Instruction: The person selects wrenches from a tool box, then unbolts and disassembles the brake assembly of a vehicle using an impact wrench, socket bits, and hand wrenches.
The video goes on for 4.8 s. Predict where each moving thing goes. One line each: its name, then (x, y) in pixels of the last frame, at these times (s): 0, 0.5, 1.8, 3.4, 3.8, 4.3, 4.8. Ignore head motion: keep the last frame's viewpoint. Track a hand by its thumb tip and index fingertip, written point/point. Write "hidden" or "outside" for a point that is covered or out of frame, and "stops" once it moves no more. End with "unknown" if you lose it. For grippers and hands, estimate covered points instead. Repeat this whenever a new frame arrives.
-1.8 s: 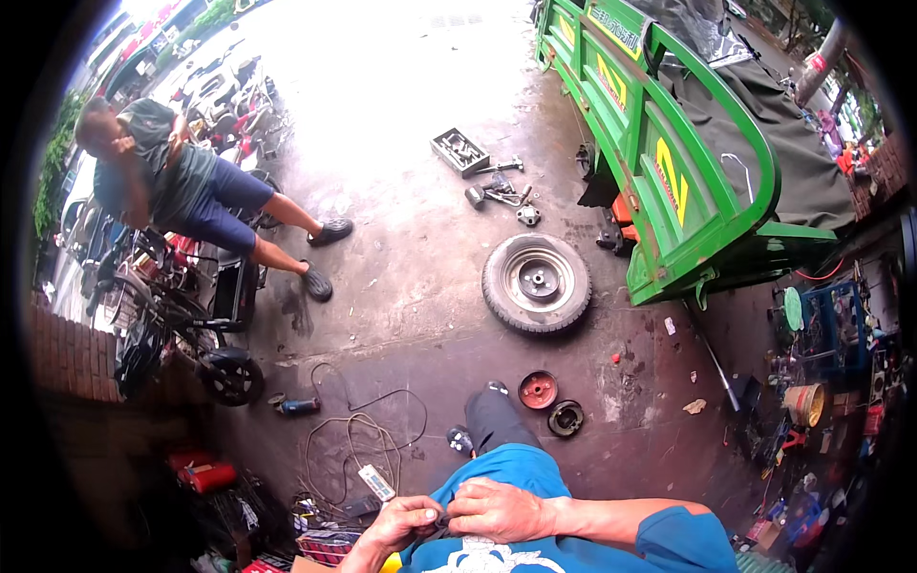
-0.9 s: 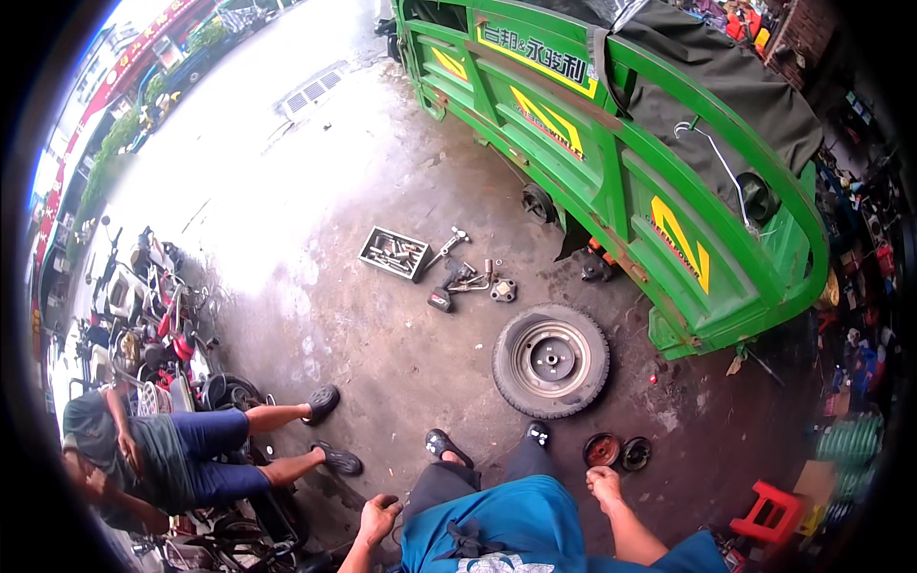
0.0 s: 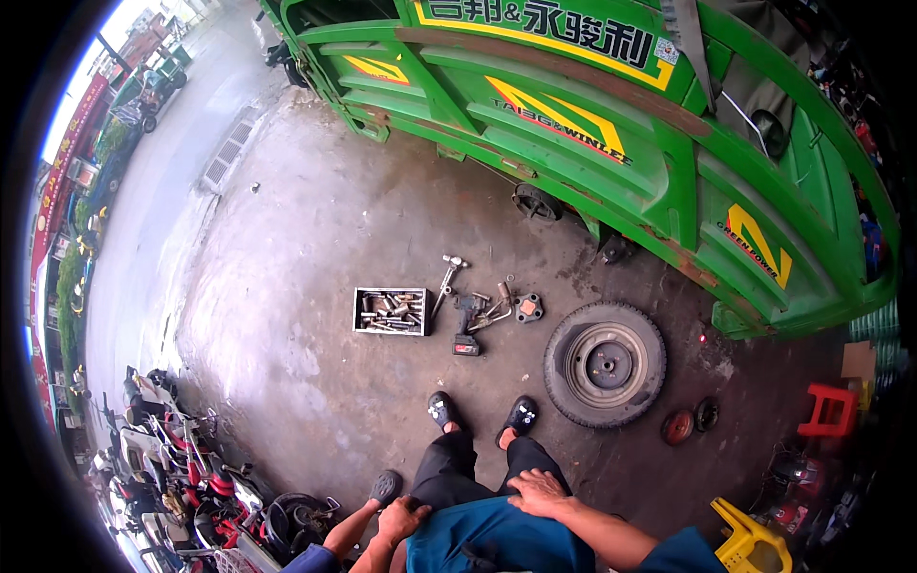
left hand: (428, 508)/(414, 504) (372, 476)/(372, 473) (629, 487)/(624, 473) (800, 387)/(792, 381) (846, 331)/(841, 327) (819, 331)/(814, 331) (844, 280)/(839, 281)
right hand: (512, 499)/(513, 485) (443, 490)/(454, 489) outside (793, 462)/(792, 463) (804, 445)/(802, 447) (858, 341)/(857, 344) (855, 302)/(853, 298)

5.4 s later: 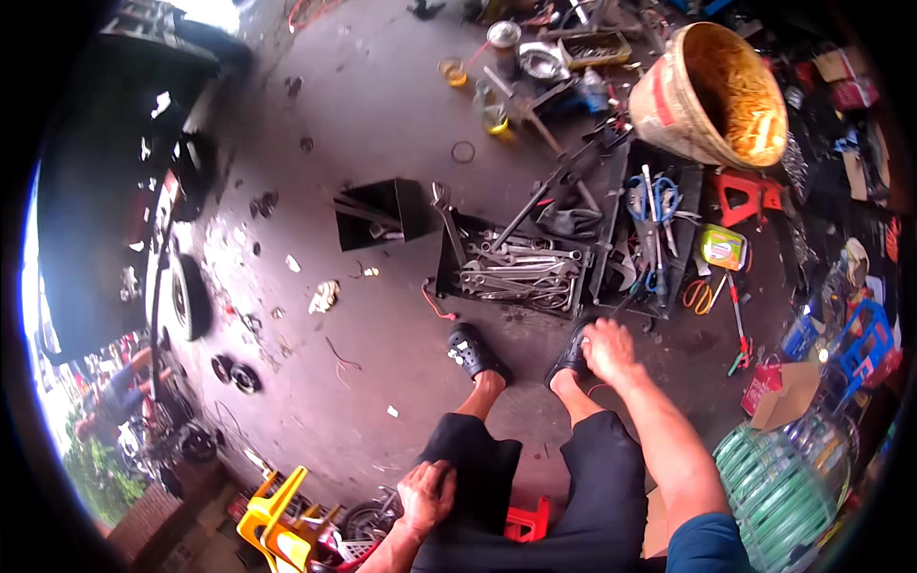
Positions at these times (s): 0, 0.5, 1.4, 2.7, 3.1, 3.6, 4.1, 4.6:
dark open-end wrench: hidden hidden (481, 365) (245, 551) (304, 551) (380, 501) (401, 420) (424, 411)
left hand: (452, 473)/(450, 466) (445, 456)/(444, 447) (471, 443)/(458, 422) outside/(270, 566) (317, 566)/(324, 564) (387, 502)/(405, 514) (412, 412)/(438, 427) (440, 401)/(464, 422)
right hand: (587, 344)/(590, 340) (540, 268)/(543, 267) (490, 351)/(488, 358) (219, 533)/(225, 521) (295, 541)/(299, 530) (576, 423)/(586, 403) (557, 301)/(549, 269) (540, 283)/(538, 261)

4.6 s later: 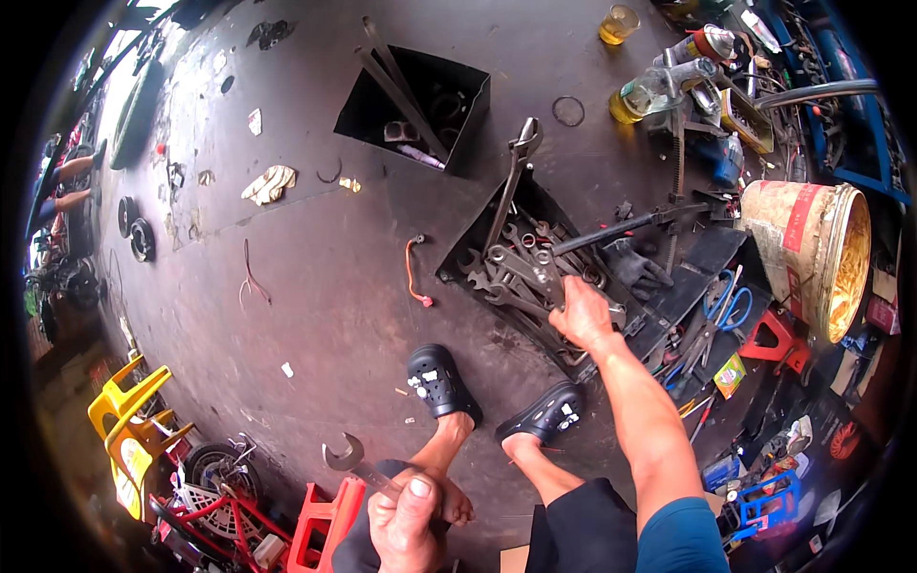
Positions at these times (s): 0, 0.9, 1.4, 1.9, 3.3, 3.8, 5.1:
dark open-end wrench: (371, 477) (382, 474) (394, 468) (404, 460) (429, 434) (445, 426) (448, 480)
bunch of steel wrenches: (547, 284) (559, 325) (697, 309) (626, 302) (533, 290) (554, 294) (554, 294)
left hand: (412, 478)/(434, 511) (429, 474)/(441, 508) (438, 481)/(459, 506) (447, 470)/(469, 498) (451, 451)/(479, 452) (453, 445)/(480, 445) (478, 506)/(491, 501)
right hand: (557, 312)/(567, 284) (578, 352)/(588, 326) (680, 328)/(687, 300) (617, 329)/(615, 301) (537, 307)/(543, 287) (503, 333)/(513, 306) (611, 344)/(618, 342)

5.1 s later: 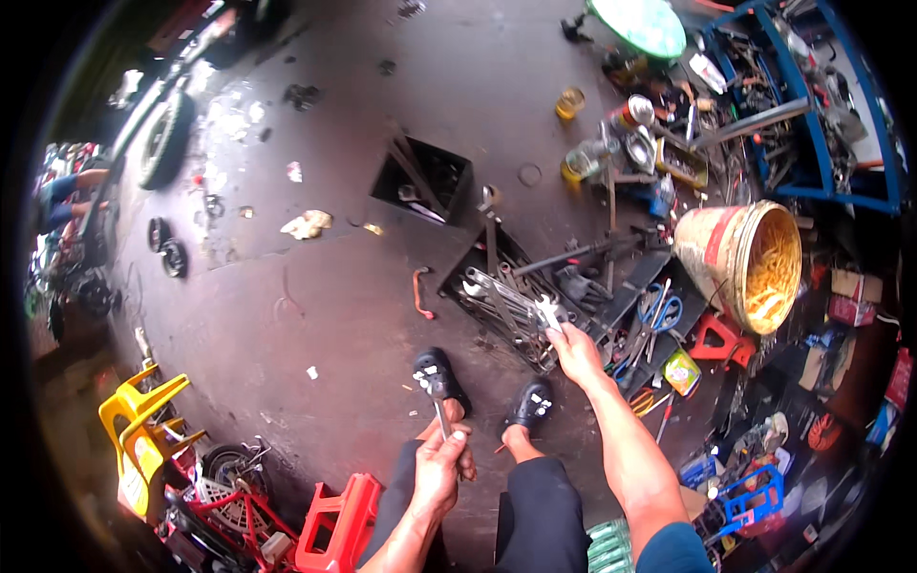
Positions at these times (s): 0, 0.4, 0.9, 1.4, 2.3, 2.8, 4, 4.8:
dark open-end wrench: (441, 415) outside hidden hidden hidden hidden (61, 222) (104, 77)
shiny silver open-end wrench: (553, 321) (482, 517) outside (140, 497) (58, 383) (55, 324) (86, 233) (121, 88)
left hand: (461, 433)/(469, 432) (420, 558)/(440, 536) outside (147, 507)/(156, 503) (60, 391)/(62, 390) (53, 332)/(56, 333) (55, 197)/(59, 195) (111, 89)/(114, 90)
right hand: (552, 337)/(560, 338) (490, 534)/(466, 512) outside (108, 469)/(126, 474) unknown

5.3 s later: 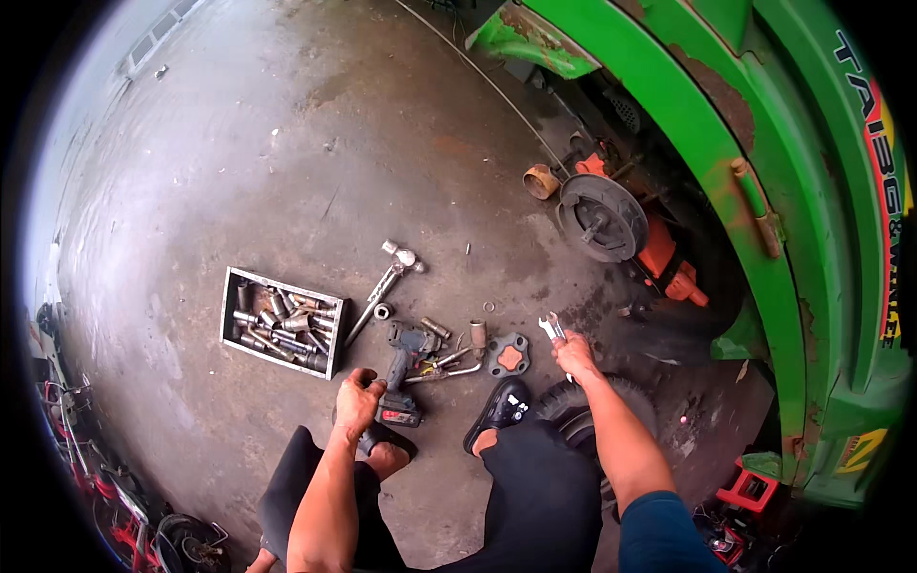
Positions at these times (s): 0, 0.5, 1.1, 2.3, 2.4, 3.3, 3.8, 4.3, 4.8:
dark open-end wrench: (552, 335) (531, 339) stops
shiny silver open-end wrench: (562, 341) (541, 324) (551, 332) (444, 299) (492, 308) (558, 307) (563, 314) (606, 267) (595, 278)
blue cordless impact wrench: (407, 361) (394, 363) (387, 409) (392, 362) (423, 343) (495, 348) (488, 313) (521, 279) (527, 274)
steel socket bit: (436, 328) (436, 328) hidden (438, 313) (476, 303) (545, 301) (549, 274) (572, 243) (582, 238)
left hand: (384, 387)/(375, 379) (403, 374)/(396, 360) (399, 360)/(398, 357) (406, 377)/(407, 361) (445, 365)/(444, 350) (503, 367)/(502, 348) (513, 343)/(513, 325) (546, 306)/(544, 293) (553, 301)/(552, 291)
right hand: (556, 340)/(557, 341) (543, 327)/(546, 325) (552, 322)/(546, 317) (438, 311)/(440, 312) (484, 291)/(478, 295) (560, 288)/(549, 293) (588, 285)/(560, 285) (616, 252)/(621, 237) (601, 272)/(609, 259)

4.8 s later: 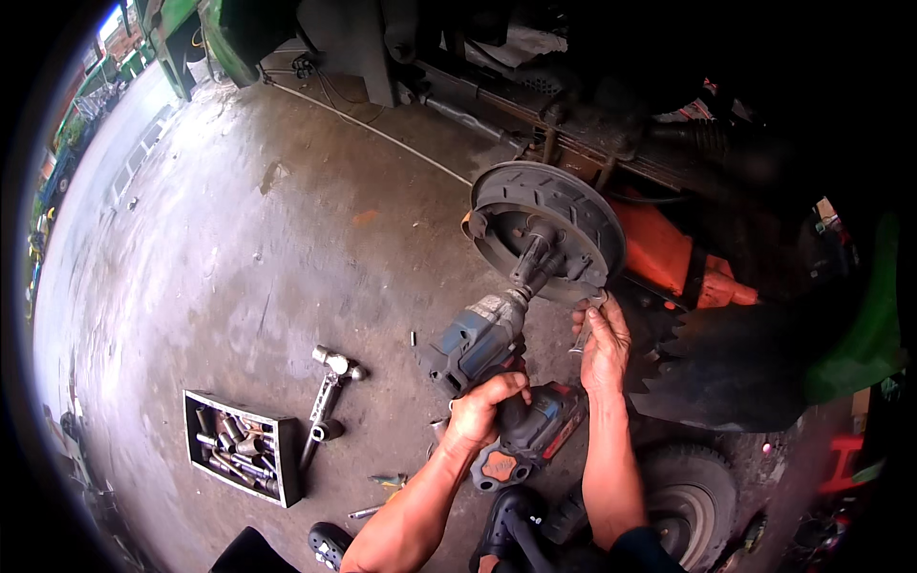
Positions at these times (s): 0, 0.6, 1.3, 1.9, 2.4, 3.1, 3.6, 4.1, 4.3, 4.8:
shiny silver open-end wrench: (587, 324) (628, 342) (591, 355) (621, 406) (640, 427) (702, 306) (639, 158) (644, 164) (629, 144) (658, 170)
blue cordless impact wrench: (481, 348) (502, 349) (469, 345) (493, 376) (507, 347) (549, 346) (547, 322) (567, 337) (567, 337) (563, 345)
steel socket bit: (542, 274) (545, 257) (529, 274) (554, 276) (561, 250) (571, 248) (563, 241) (574, 248) stops
left hand: (521, 378)/(520, 365) (539, 368)/(535, 356) (508, 378)/(507, 370) (529, 398)/(523, 378) (547, 373)/(533, 345) (561, 375)/(547, 348) (561, 364)/(540, 338) (573, 370)/(556, 332) (558, 362)/(543, 322) (575, 369)/(557, 331)
right hand: (593, 312)/(599, 290) (646, 298)/(639, 285) (617, 323)/(615, 315) (635, 404)/(641, 344) (639, 434)/(668, 343) (680, 285)/(666, 266) (616, 176)/(604, 176) (624, 186)/(607, 188) (623, 170)/(612, 180) (637, 178)/(619, 177)

